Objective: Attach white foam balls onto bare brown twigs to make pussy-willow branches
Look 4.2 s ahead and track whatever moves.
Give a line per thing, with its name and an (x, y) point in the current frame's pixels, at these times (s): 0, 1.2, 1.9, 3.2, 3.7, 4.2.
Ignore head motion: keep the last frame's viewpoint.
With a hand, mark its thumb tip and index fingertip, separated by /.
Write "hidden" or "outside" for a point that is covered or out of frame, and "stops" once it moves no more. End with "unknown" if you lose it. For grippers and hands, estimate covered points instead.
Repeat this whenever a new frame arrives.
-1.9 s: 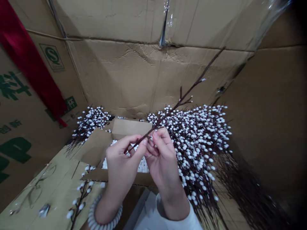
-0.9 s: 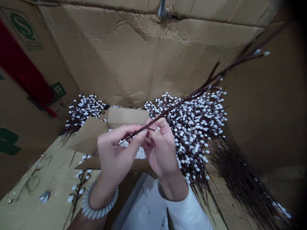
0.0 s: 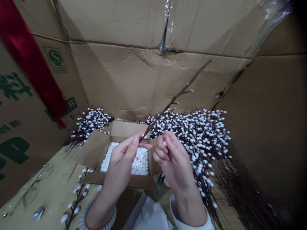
brown branching twig: (167, 107) (172, 118) (172, 129) (183, 136) (176, 132) (172, 130)
white foam ball: hidden (162, 147) (158, 150) (163, 154) (159, 154) (157, 154)
left hand: (140, 135)/(146, 132) (151, 150)/(153, 154) (151, 151)/(153, 160) (154, 156)/(146, 137) (153, 158)/(128, 150) (151, 155)/(129, 150)
right hand: (164, 134)/(165, 141) (160, 139)/(166, 151) (156, 142)/(163, 149) (159, 146)/(165, 150) (156, 145)/(162, 153) (156, 145)/(161, 153)

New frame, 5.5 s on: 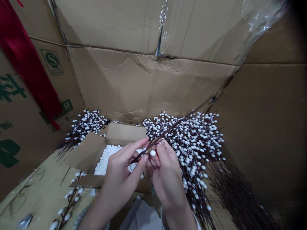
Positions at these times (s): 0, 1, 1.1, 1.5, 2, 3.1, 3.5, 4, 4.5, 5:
brown branching twig: (163, 135) (137, 128) (137, 128) (141, 125) (149, 128) (145, 121) (138, 124) (136, 126) (138, 130) (141, 131)
white foam ball: (153, 153) (137, 148) (136, 148) (137, 147) (143, 147) (141, 147) (135, 146) hidden hidden hidden
white foam ball: hidden (163, 152) (159, 155) (155, 155) (155, 154) (151, 155) (160, 144) (147, 144) (149, 148) (147, 149)
left hand: (146, 156)/(150, 140) (139, 147)/(135, 140) (138, 146)/(135, 141) (139, 148)/(140, 140) (143, 150)/(130, 142) (141, 151)/(118, 146) (135, 149)/(136, 139) (138, 145)/(137, 148) (142, 149)/(144, 151) (136, 148)/(136, 158)
right hand: (155, 138)/(156, 151) (151, 143)/(147, 147) (147, 148)/(137, 146) (144, 150)/(136, 146) (146, 147)/(140, 145) (141, 150)/(136, 150) (162, 131)/(158, 149) (145, 142)/(148, 144) (147, 149)/(148, 146) (145, 152)/(143, 147)

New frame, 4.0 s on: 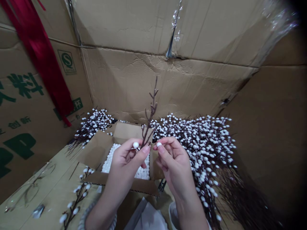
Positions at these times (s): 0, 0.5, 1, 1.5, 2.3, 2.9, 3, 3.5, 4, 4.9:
brown branching twig: (148, 127) (151, 130) (153, 131) (158, 135) (154, 132) (149, 132) (145, 131) (163, 146) (169, 158) (159, 151)
white foam ball: (159, 145) (162, 150) (159, 151) (158, 152) (156, 153) (152, 154) (150, 153) (158, 172) (159, 182) (145, 163)
white foam ball: hidden (178, 163) (178, 165) (177, 166) (175, 168) (176, 158) (176, 157) (169, 148) (168, 151) (164, 157)
left hand: (149, 146)/(148, 148) (156, 150)/(156, 153) (148, 149)/(148, 159) (146, 153)/(148, 159) (146, 152)/(151, 158) (147, 150)/(153, 150) (145, 149)/(151, 147) (156, 155)/(164, 172) (162, 159)/(160, 179) (158, 159)/(153, 174)
right hand: (157, 143)/(159, 145) (160, 151)/(161, 148) (157, 153)/(156, 149) (157, 153)/(154, 149) (154, 154)/(152, 149) (161, 150)/(158, 142) (175, 141)/(169, 136) (167, 138)/(166, 138) (162, 143)/(163, 152) (167, 142)/(164, 158)

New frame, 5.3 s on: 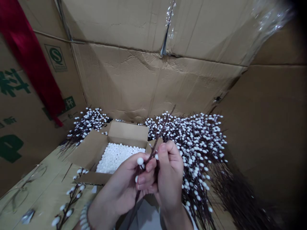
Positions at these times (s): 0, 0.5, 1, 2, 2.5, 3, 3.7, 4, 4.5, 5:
brown branching twig: (153, 150) (153, 147) (154, 148) (153, 148) (143, 144) (142, 144) (142, 140) (140, 143) (134, 143) (133, 140)
white foam ball: (140, 161) (138, 160) (139, 162) (138, 163) (128, 159) (125, 162) (130, 156) (124, 160) (116, 162) (116, 158)
white foam ball: (156, 157) (157, 156) (158, 156) (158, 157) (149, 151) (155, 149) hidden hidden hidden hidden
white foam ball: hidden hidden hidden hidden hidden hidden hidden hidden (199, 160) (148, 150)
left hand: (154, 158)/(150, 171) (154, 157)/(146, 173) (154, 159)/(148, 173) (155, 158)/(146, 174) (145, 153)/(137, 169) (144, 155)/(135, 175) (148, 157)/(140, 165) (144, 157)/(139, 173) (134, 161)/(126, 177) (132, 154)/(127, 171)
right hand: (160, 141)/(158, 158) (160, 138)/(158, 156) (161, 138)/(158, 155) (164, 139)/(158, 158) (150, 147)/(146, 150) (154, 146)/(152, 150) (297, 218)/(296, 219) (294, 199)/(291, 199) (203, 140)/(189, 141) (145, 153)/(152, 147)

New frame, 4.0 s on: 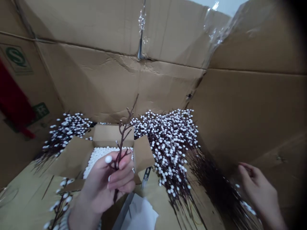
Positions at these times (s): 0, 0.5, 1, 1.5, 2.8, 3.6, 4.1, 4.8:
brown branching twig: (121, 143) (117, 143) (115, 141) (114, 141) (115, 140) (118, 140) (119, 140) (115, 141)
white foam ball: (108, 159) (101, 163) (101, 159) (101, 157) (100, 160) (101, 163) (103, 164) (98, 164)
white foam ball: hidden (170, 149) (130, 148) (125, 148) (122, 148) (122, 150) (121, 151) (120, 152)
left hand: (126, 154)/(122, 168) (117, 159)/(111, 173) (116, 153)/(112, 168) (118, 150)/(111, 163) (116, 150)/(112, 163) (119, 152)/(111, 165) (116, 147)/(113, 163) (116, 149)/(110, 164)
right hand: (237, 165)/(236, 165) (172, 133)/(163, 135) (127, 151)/(132, 145) (124, 150)/(126, 146) (123, 150)/(120, 148) (122, 153)/(121, 149) (123, 152)/(119, 150) (122, 154)/(124, 149)

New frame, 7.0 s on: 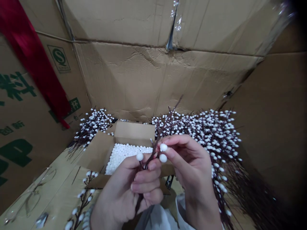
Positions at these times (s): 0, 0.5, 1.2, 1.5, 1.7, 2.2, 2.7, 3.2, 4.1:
brown branching twig: (155, 144) (156, 146) (157, 147) (156, 147) (157, 147) (157, 147) (157, 146) (155, 144) (143, 139)
white foam ball: (140, 157) (140, 159) (141, 159) (139, 160) (140, 160) (140, 159) (141, 158) (143, 152) (137, 136)
white foam ball: (163, 158) (164, 159) (165, 160) (164, 160) (164, 160) (164, 160) (163, 158) (162, 151) (152, 133)
white foam ball: (164, 148) (162, 150) (165, 150) (163, 149) (162, 150) (163, 149) (162, 149) (169, 139) (177, 129)
left hand: (156, 161)/(152, 169) (157, 163)/(155, 171) (157, 162)/(155, 171) (156, 160)/(155, 172) (158, 160)/(155, 173) (160, 160)/(155, 173) (160, 158)/(155, 170) (153, 149)/(158, 157) (139, 141)/(148, 137)
right hand: (161, 149)/(166, 145) (160, 151)/(164, 148) (164, 149)/(167, 148) (161, 148)/(165, 146) (159, 149)/(161, 148) (161, 149)/(164, 147) (160, 148)/(162, 147) (168, 139)/(168, 138) (177, 129)/(177, 129)

